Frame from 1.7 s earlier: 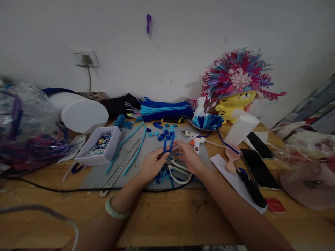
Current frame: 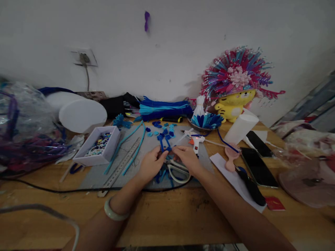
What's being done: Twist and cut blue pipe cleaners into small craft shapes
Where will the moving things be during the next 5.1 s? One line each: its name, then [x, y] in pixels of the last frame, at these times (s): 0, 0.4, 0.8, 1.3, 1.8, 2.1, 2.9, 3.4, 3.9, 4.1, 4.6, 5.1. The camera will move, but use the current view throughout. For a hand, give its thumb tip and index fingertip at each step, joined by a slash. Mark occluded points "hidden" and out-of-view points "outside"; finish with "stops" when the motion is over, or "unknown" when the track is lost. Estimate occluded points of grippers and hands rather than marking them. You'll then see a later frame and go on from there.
dark blue pipe cleaner: [167, 148] [166, 148] [167, 150] [166, 152] [183, 141] [182, 141] [191, 141] [198, 141] [195, 134] [178, 144] [170, 151] [168, 152]
translucent white glue stick: [181, 139] [183, 139] [182, 137] [186, 144] [168, 147] [164, 147] [170, 150] [171, 144] hidden hidden hidden hidden
left hand: [167, 153]/[165, 155] [169, 152]/[167, 155] [162, 143]/[166, 150] [158, 143]/[167, 144] [159, 146]/[160, 148] [156, 145]/[155, 153] [161, 149]/[156, 158] [157, 147]/[155, 154] [160, 152]/[159, 151] [170, 160]/[173, 146] [169, 156]/[174, 148] [172, 154]/[171, 150]
right hand: [172, 149]/[170, 155] [169, 149]/[171, 152] [166, 156]/[169, 155] [166, 153]/[167, 151] [187, 136]/[190, 135] [186, 137]/[190, 137] [179, 145]/[183, 144] [193, 131]/[196, 132] [189, 134]/[180, 134] [175, 143]/[167, 144] [170, 148]/[167, 144] [174, 145]/[175, 140]

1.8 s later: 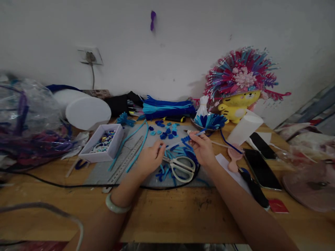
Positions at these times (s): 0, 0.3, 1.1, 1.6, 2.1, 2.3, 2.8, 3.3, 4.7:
dark blue pipe cleaner: [187, 140] [186, 141] [195, 141] [201, 141] [199, 134] [182, 143] [174, 150] [171, 151] [167, 148]
left hand: [163, 145]/[164, 147] [160, 144]/[158, 151] [165, 148]/[160, 156] [160, 146]/[158, 152] [163, 151]/[162, 150] [173, 159]/[176, 146] [172, 155]/[177, 147] [175, 153]/[174, 149] [172, 149]/[170, 147]
right hand: [191, 135]/[194, 135] [190, 137]/[194, 136] [183, 144]/[186, 143] [197, 131]/[200, 131] [193, 133]/[184, 133] [179, 143]/[170, 143] [174, 147]/[171, 143] [178, 144]/[178, 140] [173, 153]/[173, 158]

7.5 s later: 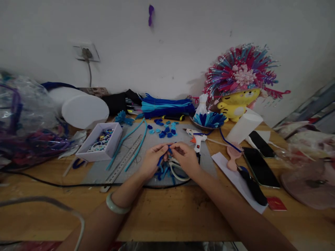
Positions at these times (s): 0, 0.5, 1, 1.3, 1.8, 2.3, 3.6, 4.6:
dark blue pipe cleaner: [169, 149] [169, 147] [170, 150] [169, 152] [169, 157] [166, 153] [171, 150] [171, 145]
left hand: [170, 147]/[172, 146] [169, 147]/[167, 146] [171, 149]/[168, 148] [172, 151]/[167, 153] [172, 155]/[168, 155] [165, 148]/[163, 149] [171, 153]/[170, 155] [169, 148]/[169, 144]
right hand: [172, 150]/[170, 150] [174, 149]/[169, 146] [172, 151]/[168, 148] [172, 153]/[167, 150] [172, 159]/[170, 159] [170, 161]/[170, 160] [173, 153]/[171, 150] [172, 147]/[175, 148]

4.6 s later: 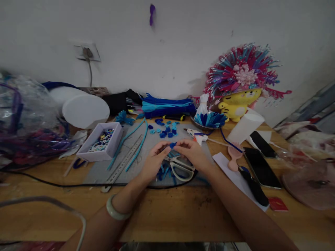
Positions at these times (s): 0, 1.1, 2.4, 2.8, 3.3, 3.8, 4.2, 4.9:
left hand: [170, 148]/[171, 144] [171, 147]/[171, 147] [171, 148]/[170, 145] [173, 150]/[171, 146] [171, 152]/[167, 154] [171, 149]/[169, 152] [174, 149]/[172, 154] [168, 152]/[166, 153]
right hand: [174, 147]/[176, 148] [172, 146]/[176, 149] [174, 146]/[176, 149] [175, 148]/[176, 153] [172, 151]/[175, 153] [174, 152]/[173, 155] [175, 154]/[172, 154] [173, 154]/[170, 152]

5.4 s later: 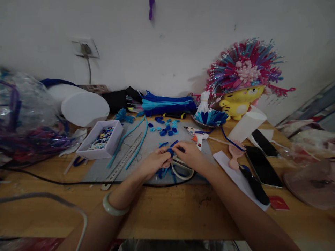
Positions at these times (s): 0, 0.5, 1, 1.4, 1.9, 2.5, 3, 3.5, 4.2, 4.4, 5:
dark blue pipe cleaner: [171, 151] [169, 154] [172, 151] [169, 150] [172, 152] [165, 151] [168, 158] [171, 151] [173, 144] [170, 143] [172, 146]
left hand: [173, 156]/[171, 156] [169, 158]/[169, 158] [171, 157]/[173, 156] [168, 153]/[165, 156] [170, 156]/[170, 157] [164, 154]/[162, 154] [170, 162]/[168, 165] [171, 156]/[170, 157] [172, 151]/[173, 152] [168, 149]/[168, 153] [171, 152]/[173, 156]
right hand: [174, 148]/[172, 151] [175, 154]/[172, 154] [173, 150]/[177, 156] [171, 154]/[170, 150] [171, 150]/[173, 153] [180, 151]/[167, 149] [169, 165]/[166, 165] [172, 151]/[175, 152] [173, 144]/[175, 149] [174, 143]/[175, 146] [172, 145]/[172, 146]

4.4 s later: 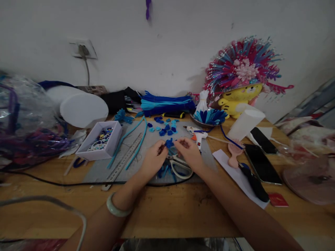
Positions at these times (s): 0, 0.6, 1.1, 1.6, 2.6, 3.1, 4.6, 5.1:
left hand: [167, 149]/[167, 152] [170, 151]/[172, 156] [172, 151]/[174, 155] [172, 149]/[173, 153] [170, 149]/[170, 151] [169, 146]/[170, 146] [169, 148]/[170, 149] [168, 150]/[166, 152]

